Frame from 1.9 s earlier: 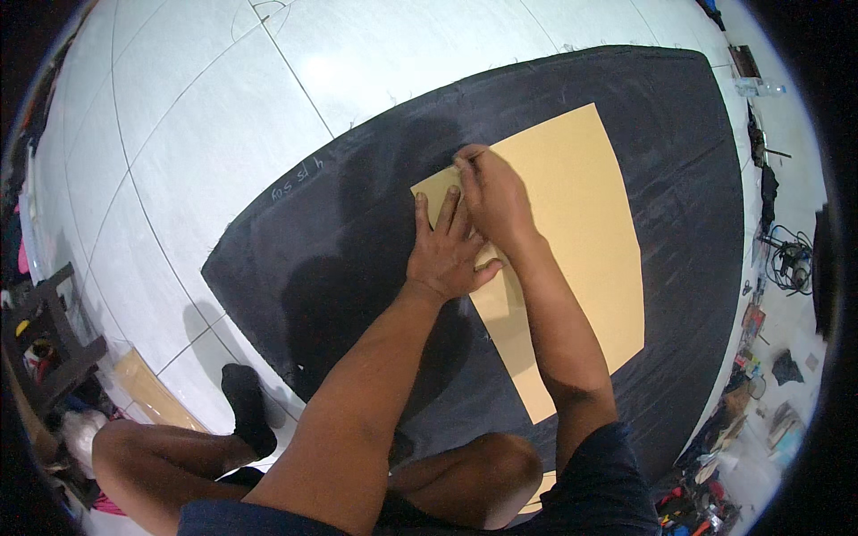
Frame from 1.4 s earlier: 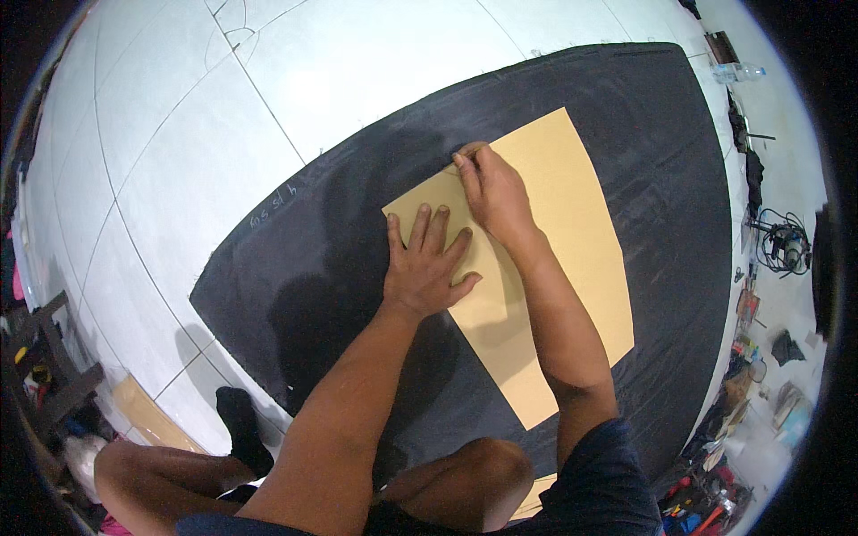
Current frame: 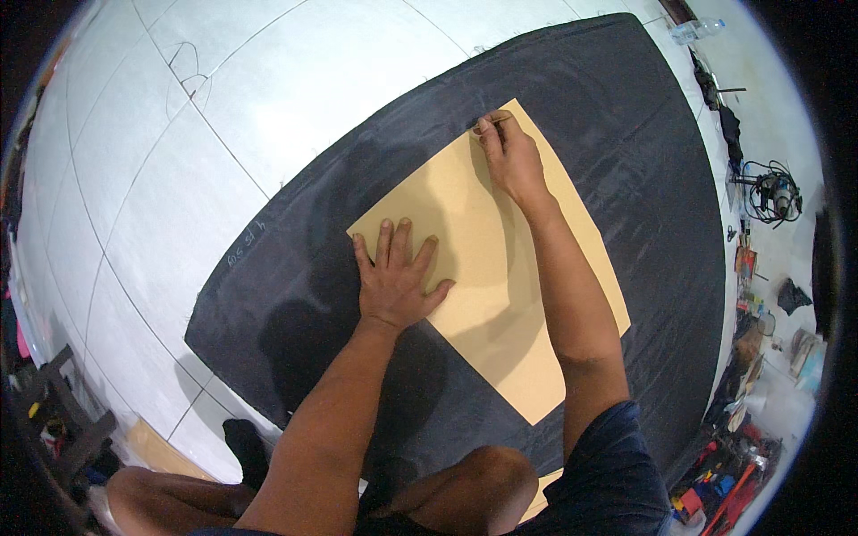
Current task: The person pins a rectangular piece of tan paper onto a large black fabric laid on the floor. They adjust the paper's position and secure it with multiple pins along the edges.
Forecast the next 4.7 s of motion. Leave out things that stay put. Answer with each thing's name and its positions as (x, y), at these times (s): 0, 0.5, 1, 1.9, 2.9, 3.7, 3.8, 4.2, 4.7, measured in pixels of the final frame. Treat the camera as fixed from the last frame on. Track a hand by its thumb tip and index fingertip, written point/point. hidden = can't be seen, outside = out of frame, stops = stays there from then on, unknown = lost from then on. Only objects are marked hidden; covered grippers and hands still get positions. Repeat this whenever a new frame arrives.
right hand: (480, 126)/(482, 124) (477, 123)/(481, 123) (487, 113)/(490, 113) (504, 100)/(507, 101) (522, 91)/(525, 93) (526, 91)/(528, 93) (525, 91)/(527, 93) (523, 91)/(525, 94) (504, 103)/(509, 104)

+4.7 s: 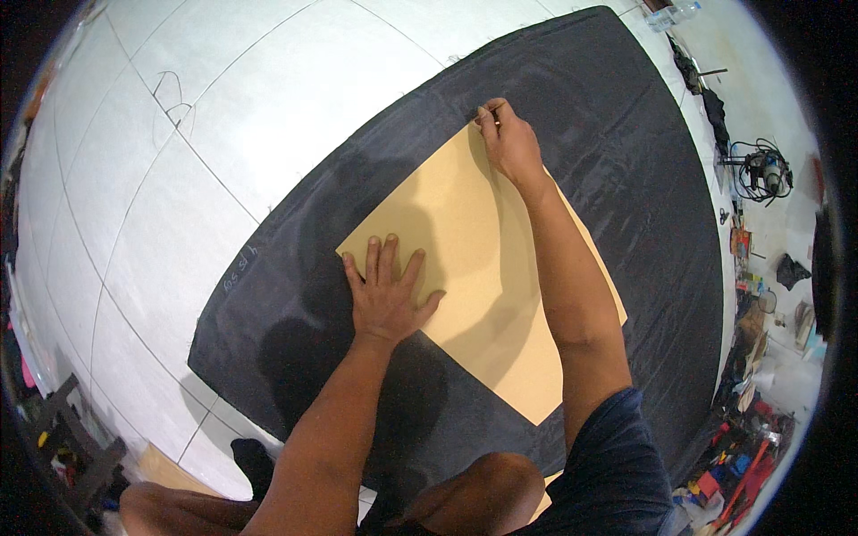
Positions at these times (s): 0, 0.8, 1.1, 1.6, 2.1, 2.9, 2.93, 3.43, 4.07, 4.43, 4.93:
large tan paper sheet: (484, 260) (484, 260) (484, 260) (484, 260) (484, 260) (501, 274) (503, 274) (506, 276) (501, 273) (493, 269) (494, 272)
left hand: (437, 296)/(416, 253) (441, 293)/(420, 251) (440, 293)/(421, 250) (439, 292)/(420, 245) (435, 290)/(415, 241) (401, 256)/(383, 213) (399, 255)/(381, 211) (385, 270)/(376, 206) (357, 268)/(391, 220) (357, 274)/(393, 229) (371, 269)/(395, 229)
right hand: (484, 111)/(489, 110) (439, 149)/(446, 146) (415, 171)/(421, 165) (368, 218)/(372, 209) (415, 230)/(405, 214) (542, 393)/(554, 373) (542, 393)/(553, 373) (538, 392)/(547, 369) (537, 399)/(551, 372) (530, 399)/(547, 371) (526, 400)/(547, 374)

